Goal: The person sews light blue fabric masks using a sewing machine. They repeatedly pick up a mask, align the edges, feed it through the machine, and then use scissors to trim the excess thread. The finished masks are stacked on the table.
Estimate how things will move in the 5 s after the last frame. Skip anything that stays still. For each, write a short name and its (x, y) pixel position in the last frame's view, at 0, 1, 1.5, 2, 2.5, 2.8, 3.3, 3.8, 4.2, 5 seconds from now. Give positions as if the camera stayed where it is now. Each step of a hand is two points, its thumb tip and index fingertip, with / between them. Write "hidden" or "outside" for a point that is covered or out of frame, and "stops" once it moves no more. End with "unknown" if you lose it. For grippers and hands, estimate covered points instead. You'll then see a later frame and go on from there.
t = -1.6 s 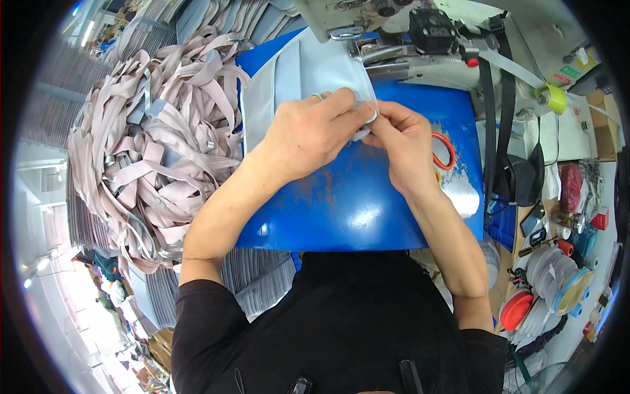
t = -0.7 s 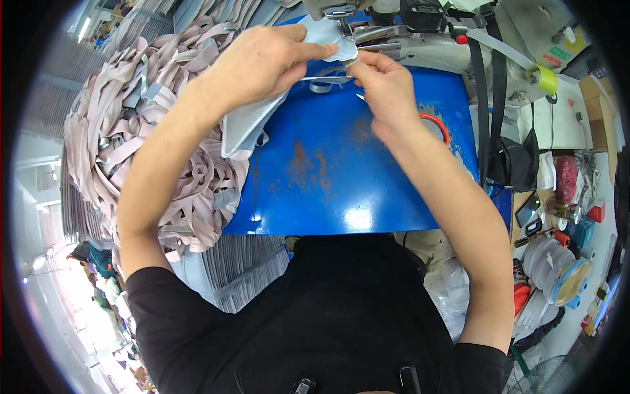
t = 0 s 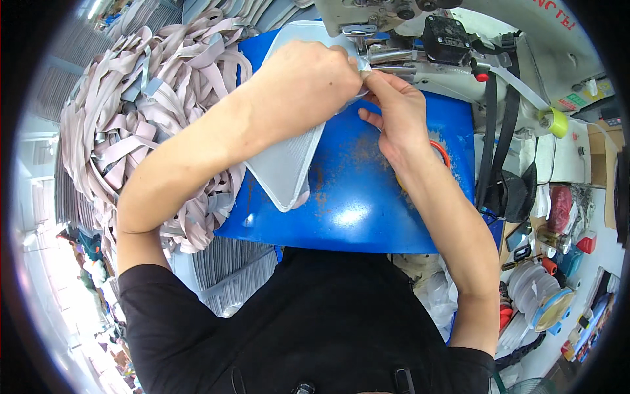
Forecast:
pink pouch with grey-blue mesh pocket lining: (291, 133) (332, 150) (334, 133) (307, 116) (305, 116) (302, 120) (293, 65) (301, 49) (283, 95) (287, 101)
scissors with red and yellow handles: (418, 156) (418, 156) (418, 156) (418, 156) (418, 156) (418, 156) (418, 156) (418, 156) (418, 156) (359, 164)
left hand: (335, 83)/(354, 61) (345, 109)/(362, 80) (336, 93)/(354, 66) (247, 124)/(237, 93) (239, 122)/(229, 89) (237, 116)/(226, 85) (234, 54)/(227, 32) (245, 52)/(250, 43) (257, 118)/(250, 105) (254, 121)/(250, 109)
right hand: (362, 74)/(361, 76) (369, 113)/(363, 101) (373, 83)/(356, 78) (461, 80)/(430, 77) (428, 87)/(407, 87) (371, 114)/(356, 99) (376, 89)/(367, 76) unknown

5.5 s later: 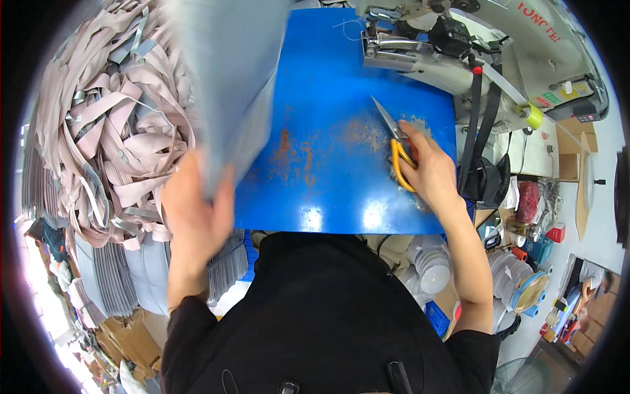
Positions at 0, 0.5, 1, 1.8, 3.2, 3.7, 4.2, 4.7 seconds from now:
pink pouch with grey-blue mesh pocket lining: (234, 79) (308, 181) (304, 182) (296, 192) (285, 144) (288, 135) (297, 158) (300, 173)
light blue fabric panel: hidden hidden hidden (82, 255) (305, 219) (299, 200) (301, 215) (298, 226)
scissors with red and yellow handles: (398, 143) (389, 176) stops
left hand: (235, 174)/(228, 138) (318, 178)/(304, 171) (312, 178)/(296, 134) (91, 278)/(85, 278) (250, 154)/(246, 163) (249, 143)/(249, 137) (252, 170)/(252, 161) (257, 191)/(239, 194)
right hand: (398, 159)/(406, 128) (343, 128)/(347, 112) (328, 117)/(342, 112) (354, 138)/(350, 128) (326, 166)/(335, 164) (333, 149)/(337, 145) (352, 173)/(354, 165) (362, 184)/(377, 178)

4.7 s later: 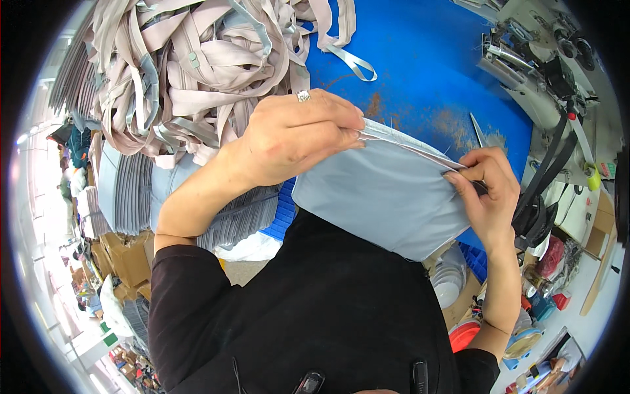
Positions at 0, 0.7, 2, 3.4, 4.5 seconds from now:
light blue fabric panel: (382, 195) (398, 166) (418, 65) (456, 38) (437, 8)
left hand: (356, 143)/(338, 138) (375, 85)/(367, 78) (484, 27)/(489, 28) (465, 91)/(480, 77) (482, 62)/(493, 62)
right hand: (450, 177)/(465, 177) (467, 175)/(471, 158) (486, 81)/(473, 68) (481, 92)/(483, 88) (479, 63)/(475, 60)

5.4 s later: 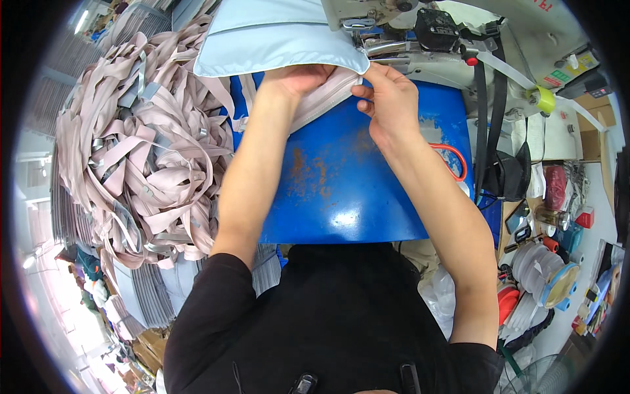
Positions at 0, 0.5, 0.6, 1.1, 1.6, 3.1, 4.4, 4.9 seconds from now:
pink pouch with grey-blue mesh pocket lining: (323, 98) (296, 89) (297, 88) (314, 117) (303, 110) (350, 147) (323, 78) (302, 118)
light blue fabric panel: (281, 37) (283, 45) (287, 44) (282, 56) (298, 51) (300, 96) (291, 69) (302, 63)
left hand: (293, 27)/(315, 26) (315, 124)/(325, 119) (332, 126)/(345, 124) (333, 97)/(328, 71) (272, 56)/(334, 46) (358, 98)/(362, 71) (325, 109)/(339, 93) (298, 68)/(345, 34)
right hand: (359, 63)/(360, 69) (352, 67)/(349, 70) (350, 75)/(348, 74) (356, 83)/(351, 77) (354, 82)/(349, 72) (361, 85)/(358, 69) (347, 73)/(352, 70) (354, 84)/(348, 70)

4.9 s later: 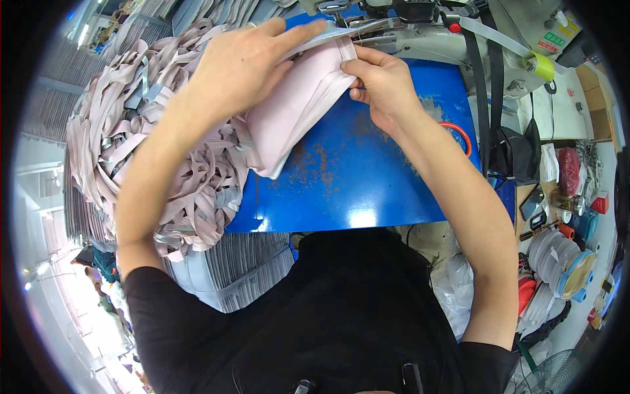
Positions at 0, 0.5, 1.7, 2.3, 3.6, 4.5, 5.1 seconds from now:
pink pouch with grey-blue mesh pocket lining: (295, 103) (285, 105) hidden hidden (291, 91) (358, 138) (363, 112)
light blue fabric panel: (290, 51) (307, 33) (315, 109) (294, 77) (290, 44) (273, 90) (302, 87)
left hand: (285, 56)/(325, 19) (278, 51)/(325, 35) (366, 171)/(377, 141) (349, 118)/(364, 105) (271, 66)/(314, 51) (349, 76)/(349, 62) (339, 123)/(351, 105)
right hand: (344, 67)/(339, 56) (346, 58)/(343, 51) (379, 149)/(373, 128) (363, 99)/(353, 87) (349, 69)/(348, 58) (356, 56)/(351, 50) (369, 114)/(363, 101)

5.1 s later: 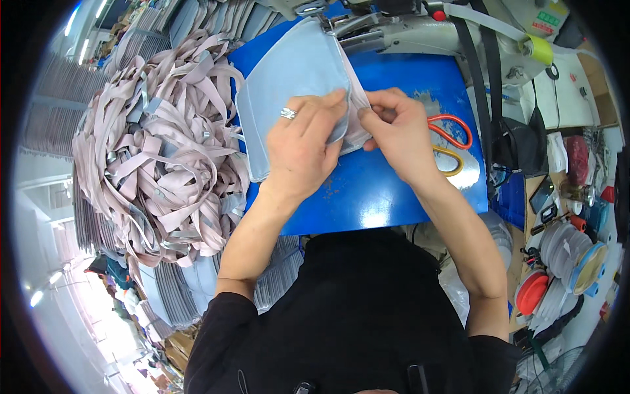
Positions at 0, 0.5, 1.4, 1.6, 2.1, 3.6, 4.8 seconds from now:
pink pouch with grey-blue mesh pocket lining: (354, 113) (329, 105) (283, 95) (292, 89) hidden hidden hidden
light blue fabric panel: (290, 94) (259, 81) (260, 69) (248, 63) (246, 107) (298, 114) (286, 109)
left hand: (331, 127)/(340, 108) (323, 84)/(339, 63) (287, 74)/(319, 55) (296, 68)/(318, 49) (309, 62)/(320, 44) (237, 111)/(236, 97) (244, 137)/(232, 115)
right hand: (361, 114)/(355, 101) (341, 75)/(332, 68) (339, 71)/(338, 57) (337, 62)/(337, 53) (334, 50)/(335, 52) (347, 61)/(334, 56) (361, 102)/(347, 89)

